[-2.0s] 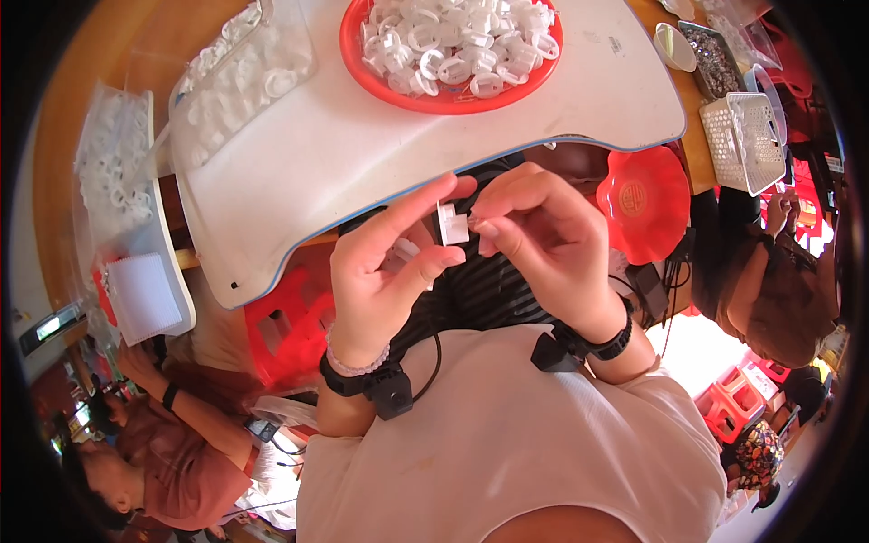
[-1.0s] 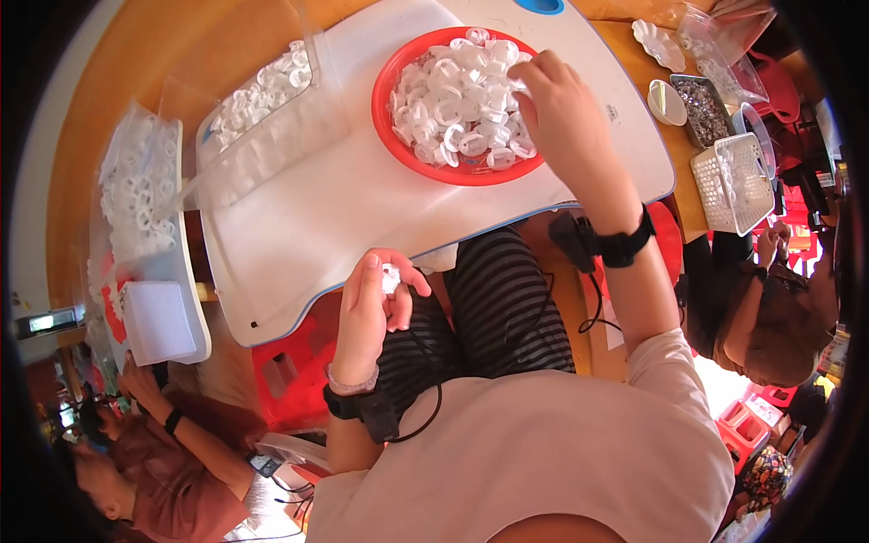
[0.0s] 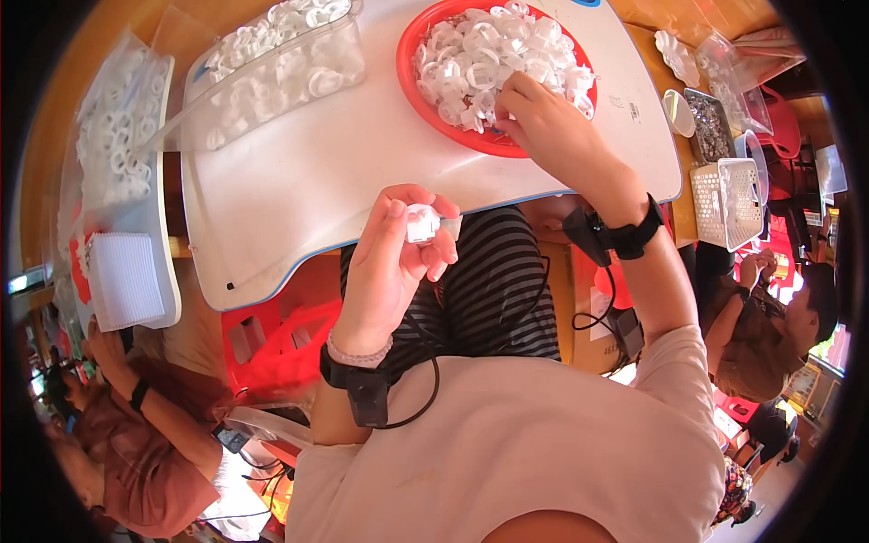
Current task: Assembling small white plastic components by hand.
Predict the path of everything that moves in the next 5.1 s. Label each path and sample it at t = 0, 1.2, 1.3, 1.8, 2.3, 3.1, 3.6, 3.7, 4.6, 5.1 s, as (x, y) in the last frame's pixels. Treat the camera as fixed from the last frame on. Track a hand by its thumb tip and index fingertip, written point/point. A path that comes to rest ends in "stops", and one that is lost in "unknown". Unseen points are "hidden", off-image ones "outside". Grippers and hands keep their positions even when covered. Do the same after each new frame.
clear plastic bin of white parts: (266, 71) (266, 71) (266, 71) (266, 71) (266, 71) (266, 71) (266, 71) (266, 71) (269, 49) (262, 65)
white plastic component: (421, 223) (468, 212) (472, 215) (487, 227) (498, 239) (484, 240) (475, 215) (469, 208) hidden hidden
small two-legged metal pin: hidden hidden hidden (505, 227) (520, 240) (506, 241) hidden hidden hidden hidden
left hand: (395, 199)/(431, 199) (436, 204)/(466, 169) (442, 210)/(471, 172) (464, 228)/(487, 182) (481, 245)/(494, 192) (495, 255)/(485, 202) (477, 228)/(477, 186) (473, 219)/(469, 165) (272, 82)/(284, 78) (274, 160)/(315, 123)
right hand: (511, 118)/(507, 111) (514, 220)/(520, 190) (512, 226)/(524, 201) (513, 235)/(534, 221) (522, 243)/(547, 235) (501, 258)/(519, 238) (498, 236)/(502, 227) (495, 218)/(500, 211) (492, 152)/(489, 133) (390, 138)/(369, 113)

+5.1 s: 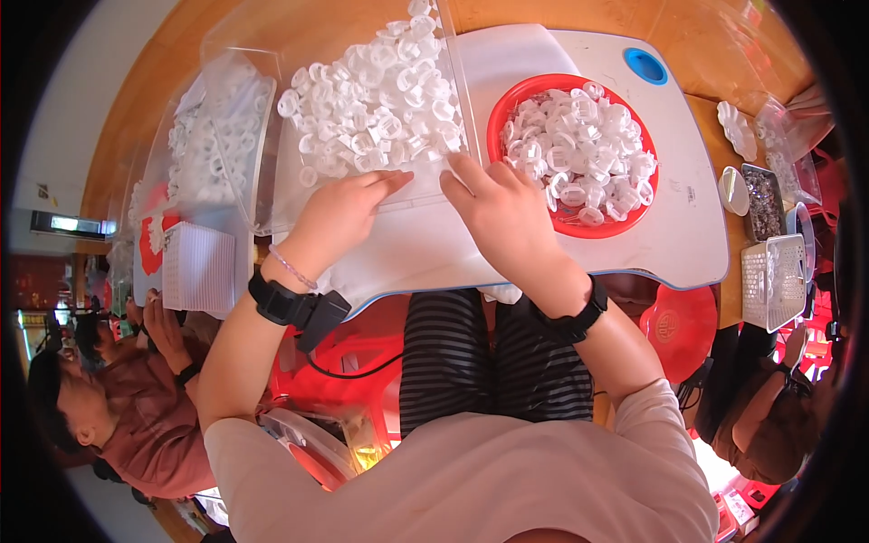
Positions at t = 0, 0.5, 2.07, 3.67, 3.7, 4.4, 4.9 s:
white plastic component: hidden hidden hidden (512, 209) (513, 208) (501, 241) (509, 231)
white plastic component: hidden hidden (337, 73) (443, 200) (446, 204) (478, 275) (489, 264)
white plastic component: hidden hidden (322, 130) (438, 238) (439, 240) (472, 296) (480, 295)
left hand: (369, 204)/(410, 179) (390, 153)/(390, 105) (341, 87)/(347, 81) (433, 175)/(448, 185) (439, 177)/(452, 188) (488, 238)/(513, 240) (481, 223)/(526, 235)
right hand: (475, 206)/(460, 181) (469, 214)/(460, 199) (452, 144)/(440, 124) (505, 225)/(513, 193) (505, 226)/(513, 193) (526, 260)/(534, 225) (581, 209)/(583, 211)

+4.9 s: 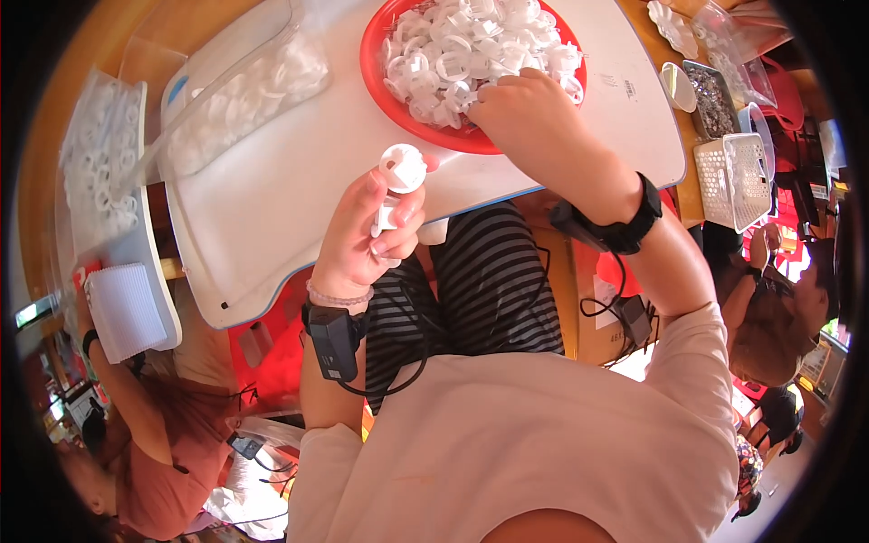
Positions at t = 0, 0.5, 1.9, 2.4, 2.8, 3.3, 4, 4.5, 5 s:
white plastic component: (402, 167) (400, 169) (426, 182) (425, 188) (435, 191) (442, 207) (529, 101) hidden hidden
white plastic component: (387, 213) (381, 221) (404, 245) (403, 255) (391, 226) (387, 231) (401, 199) (381, 166) (382, 173)
white plastic component: (384, 254) (379, 258) (400, 277) (397, 283) (409, 262) (411, 267) (393, 239) (373, 231) (383, 240)
small two-legged metal pin: hidden hidden (456, 174) (456, 184) (463, 191) (459, 196) hidden hidden hidden
left hand: (361, 167)/(428, 166) (360, 169)/(431, 170) (388, 193)/(453, 166) (388, 204)/(455, 166) (425, 218)/(445, 166) (439, 237)/(440, 180) (404, 161)/(421, 143) (372, 152)/(390, 155) (371, 159)/(392, 158)
right hand: (496, 120)/(499, 123) (499, 114)/(500, 117) (478, 194)/(472, 169) (479, 188)/(484, 181) (484, 193)/(500, 190) (478, 207)/(486, 201) (539, 106)/(547, 108) (517, 124)/(515, 115) (481, 123)/(479, 122)

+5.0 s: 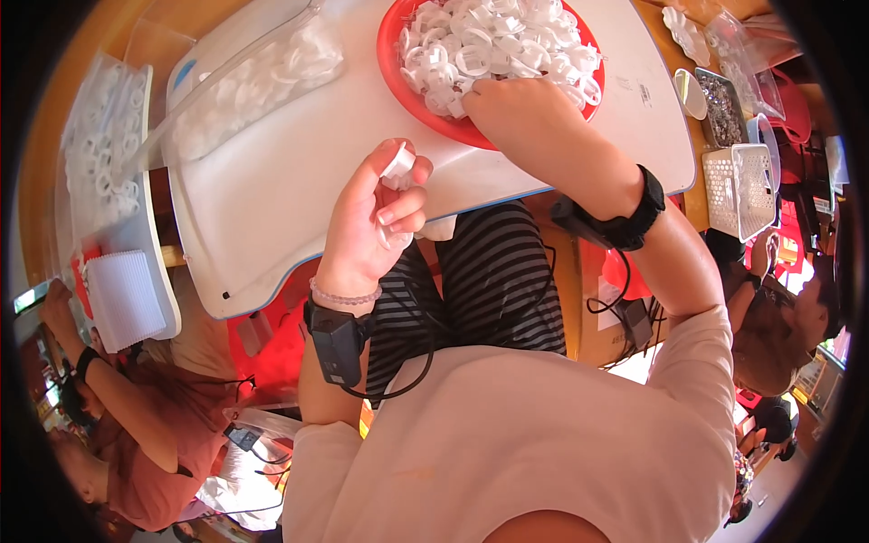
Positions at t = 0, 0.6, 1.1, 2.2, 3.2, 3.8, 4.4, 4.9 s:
white plastic component: (398, 164) (388, 165) (416, 153) (427, 162) (449, 208) (446, 201) (459, 220) (463, 223)
white plastic component: (395, 233) (390, 186) (388, 159) (401, 176) (399, 201) (410, 206) (415, 223) (419, 225)
small two-legged metal pin: hidden hidden hidden (457, 170) (486, 214) (480, 190) (499, 219) (503, 224)
left hand: (387, 149)/(409, 150) (378, 150)/(397, 154) (420, 154)/(401, 141) (436, 184)/(430, 142) (436, 231)/(455, 181) (454, 215)/(467, 177) (482, 249)/(482, 185) (487, 266)/(480, 191)
right hand: (498, 119)/(496, 119) (502, 105)/(501, 98) (469, 145)/(469, 130) (467, 168)/(481, 162) (488, 216)/(489, 206) (495, 199)/(494, 174) (495, 234)/(492, 203) (495, 245)/(502, 209)

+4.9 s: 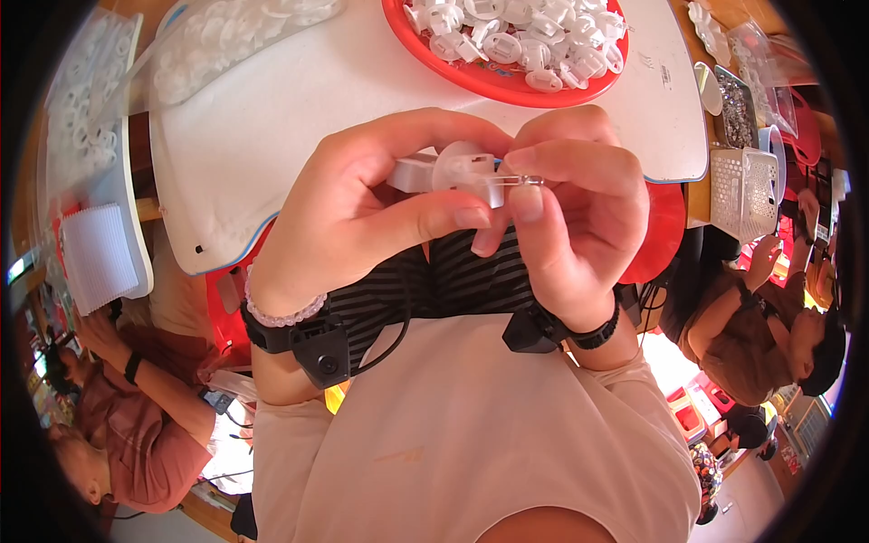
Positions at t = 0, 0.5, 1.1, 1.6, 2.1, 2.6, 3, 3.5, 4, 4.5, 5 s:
white plastic component: (467, 174) (469, 177) (463, 175) (475, 186) (501, 216) (557, 53) hidden hidden hidden hidden hidden
white plastic component: (413, 172) (415, 176) (412, 177) (427, 205) (475, 226) (387, 194) (345, 182) (362, 176) (379, 170) (394, 151) (449, 164)
white plastic component: hidden hidden hidden hidden hidden (380, 268) (351, 259) hidden hidden hidden hidden
small two-legged metal pin: (517, 179) (515, 187) (488, 188) (494, 179) hidden hidden hidden hidden hidden hidden hidden
left hand: (495, 227)/(488, 142) (498, 230)/(495, 142) (483, 223)/(481, 143) (479, 220)/(481, 161) (495, 239)/(505, 200) (393, 187)/(423, 165) (348, 169)/(378, 159) (364, 179)/(393, 136) (384, 177)/(410, 143) (402, 166)/(418, 126) (457, 197)/(457, 124)
right hand: (504, 204)/(519, 159) (519, 205)/(526, 164) (501, 184)/(500, 170) (508, 189)/(504, 173) (519, 213)/(515, 213) (564, 59)/(568, 52) (526, 76)/(513, 65) (500, 56)/(488, 46) (481, 53)/(456, 46) (484, 48)/(485, 42) (515, 189)/(520, 152)

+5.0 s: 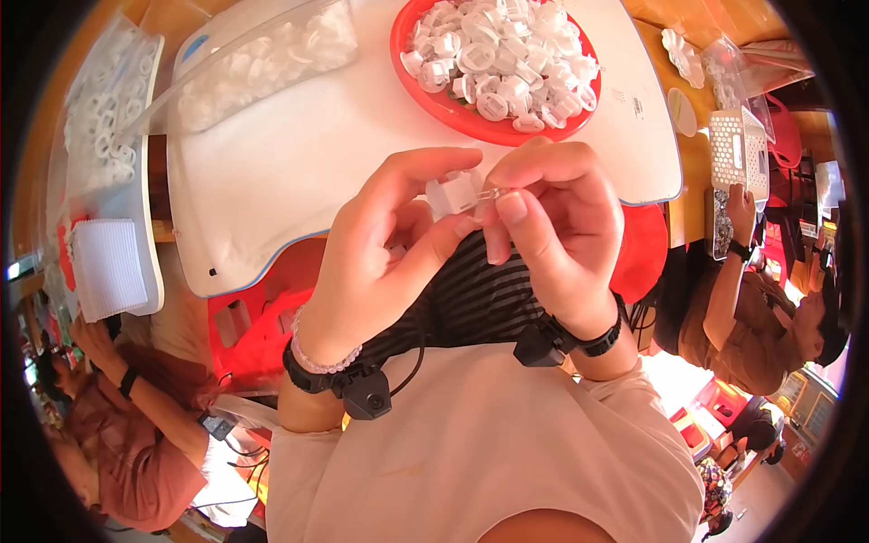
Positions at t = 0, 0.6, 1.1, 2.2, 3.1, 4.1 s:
white plastic component: (454, 194) (490, 228) (490, 225) (492, 211) hidden hidden
white plastic component: hidden hidden hidden hidden (387, 170) (423, 136)
small two-legged metal pin: (487, 195) (543, 220) (540, 216) hidden hidden hidden
left hand: (459, 221)/(459, 162) (489, 259)/(484, 188) (480, 253)/(486, 186) (491, 234)/(491, 193) (373, 162)/(379, 124) (424, 154)/(413, 116)
right hand: (506, 208)/(508, 179) (552, 240)/(568, 206) (536, 231)/(560, 206) (518, 217)/(526, 211) (525, 63)/(523, 54) (472, 145)/(474, 126)

